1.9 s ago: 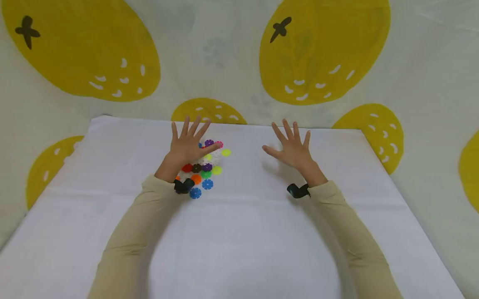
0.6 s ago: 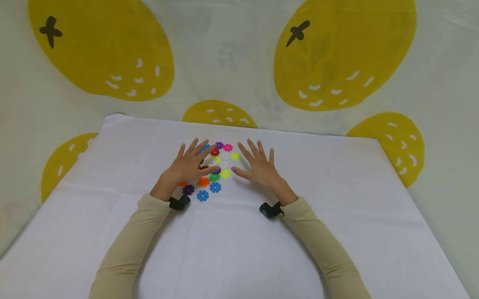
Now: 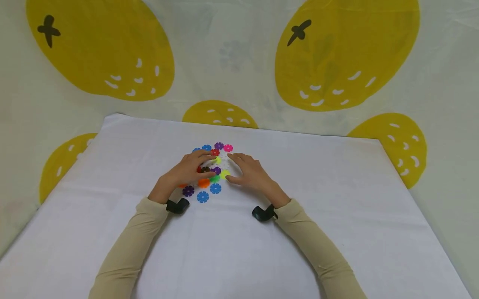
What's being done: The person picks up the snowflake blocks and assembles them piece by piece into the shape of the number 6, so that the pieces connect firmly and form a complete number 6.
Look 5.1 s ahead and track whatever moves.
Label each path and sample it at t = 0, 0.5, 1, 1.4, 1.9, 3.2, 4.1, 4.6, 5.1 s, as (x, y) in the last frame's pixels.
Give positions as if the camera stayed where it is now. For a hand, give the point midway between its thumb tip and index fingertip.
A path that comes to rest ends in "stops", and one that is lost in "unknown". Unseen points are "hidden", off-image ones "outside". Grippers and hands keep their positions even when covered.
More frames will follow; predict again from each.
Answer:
yellow snowflake block: (225, 174) (225, 174) (225, 173) (224, 173) (226, 169) (225, 169) (223, 167) (221, 168) (217, 165)
right hand: (232, 167) (229, 176) (228, 174) (229, 170) (231, 166) (232, 165) (230, 163) (226, 165) (230, 160)

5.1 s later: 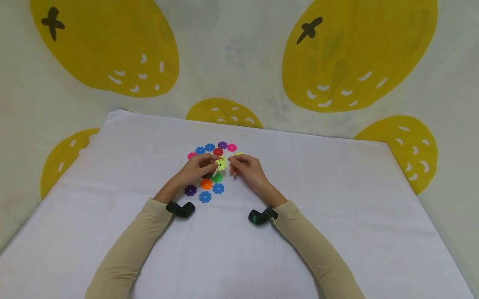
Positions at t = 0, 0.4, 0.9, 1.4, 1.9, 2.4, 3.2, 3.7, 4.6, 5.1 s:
right hand: (234, 160) (234, 163) (234, 164) (234, 162) (233, 163) (232, 164) (232, 163) (242, 157) (245, 156) (244, 154)

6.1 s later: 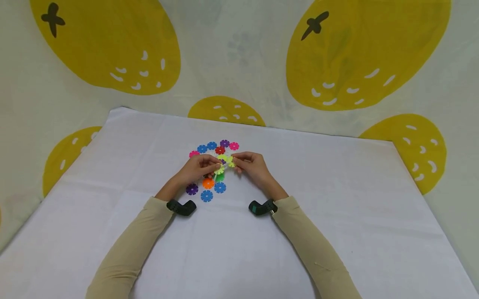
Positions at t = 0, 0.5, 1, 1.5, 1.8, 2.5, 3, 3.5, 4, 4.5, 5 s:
white snowflake block: (218, 178) (216, 179) (213, 184) (213, 188) stops
yellow snowflake block: (219, 169) (218, 170) (212, 175) (211, 179) (211, 179) (211, 179) (211, 180) (212, 179) (211, 179) stops
white snowflake block: (226, 165) (224, 165) (218, 169) (217, 171) (217, 172) stops
yellow snowflake block: (231, 161) (229, 160) (223, 164) (222, 166) (222, 166) (222, 166) (222, 167) (222, 166) (222, 166) stops
white snowflake block: (231, 154) (231, 154) (231, 154) (231, 154) (231, 154) (232, 155) (232, 158) (231, 167) (229, 165) (228, 166) (226, 168)
right hand: (238, 158) (237, 156) (232, 160) (237, 156) (239, 155) (236, 155) (238, 157) (236, 161) (236, 164) (235, 166) (233, 167)

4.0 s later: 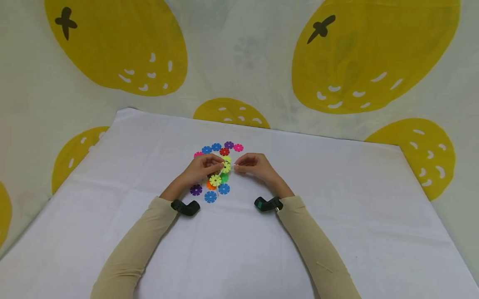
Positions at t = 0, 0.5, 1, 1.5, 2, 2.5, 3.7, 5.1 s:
white snowflake block: (221, 173) (220, 174) (218, 175) (218, 176) (216, 176) (217, 177) (217, 177) (214, 180)
yellow snowflake block: (226, 168) (225, 169) (223, 170) (223, 170) (221, 170) (221, 171) (222, 170) (215, 172)
white snowflake block: (234, 166) (232, 168) (231, 170) (230, 166) (228, 165) (228, 167) (229, 167) (221, 166)

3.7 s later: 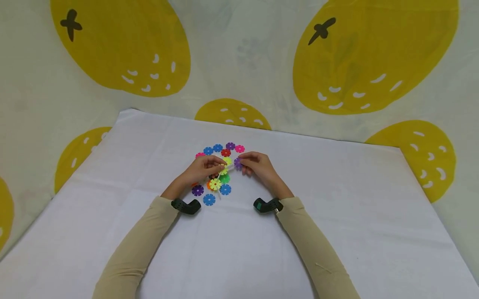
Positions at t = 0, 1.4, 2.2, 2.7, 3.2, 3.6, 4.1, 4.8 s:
yellow snowflake block: (215, 184) (215, 188) (212, 195) stops
white snowflake block: (219, 177) (216, 180) (213, 187) stops
yellow snowflake block: (224, 170) (217, 172) (214, 178) stops
white snowflake block: (231, 167) (223, 166) (220, 172) stops
purple snowflake block: (238, 164) (230, 163) (227, 169) stops
blue snowflake block: (225, 189) (225, 189) (225, 189) (225, 189) (225, 189) (229, 187) (234, 171) (231, 169)
right hand: (244, 159) (238, 160) (236, 168) (232, 184) (229, 189) (233, 184) (240, 171) (239, 169)

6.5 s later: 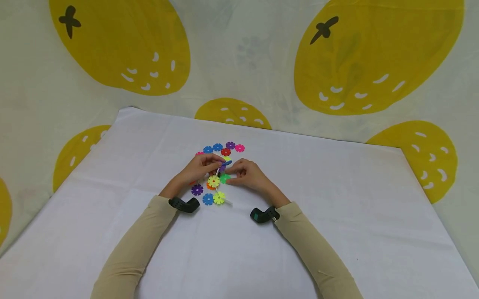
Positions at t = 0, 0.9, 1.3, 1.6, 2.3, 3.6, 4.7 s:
green snowflake block: (225, 179) (235, 169) (239, 164) (238, 164) (235, 165) (234, 166) (229, 166)
right hand: (230, 177) (240, 165) (245, 159) (244, 158) (242, 161) (241, 162) (236, 163)

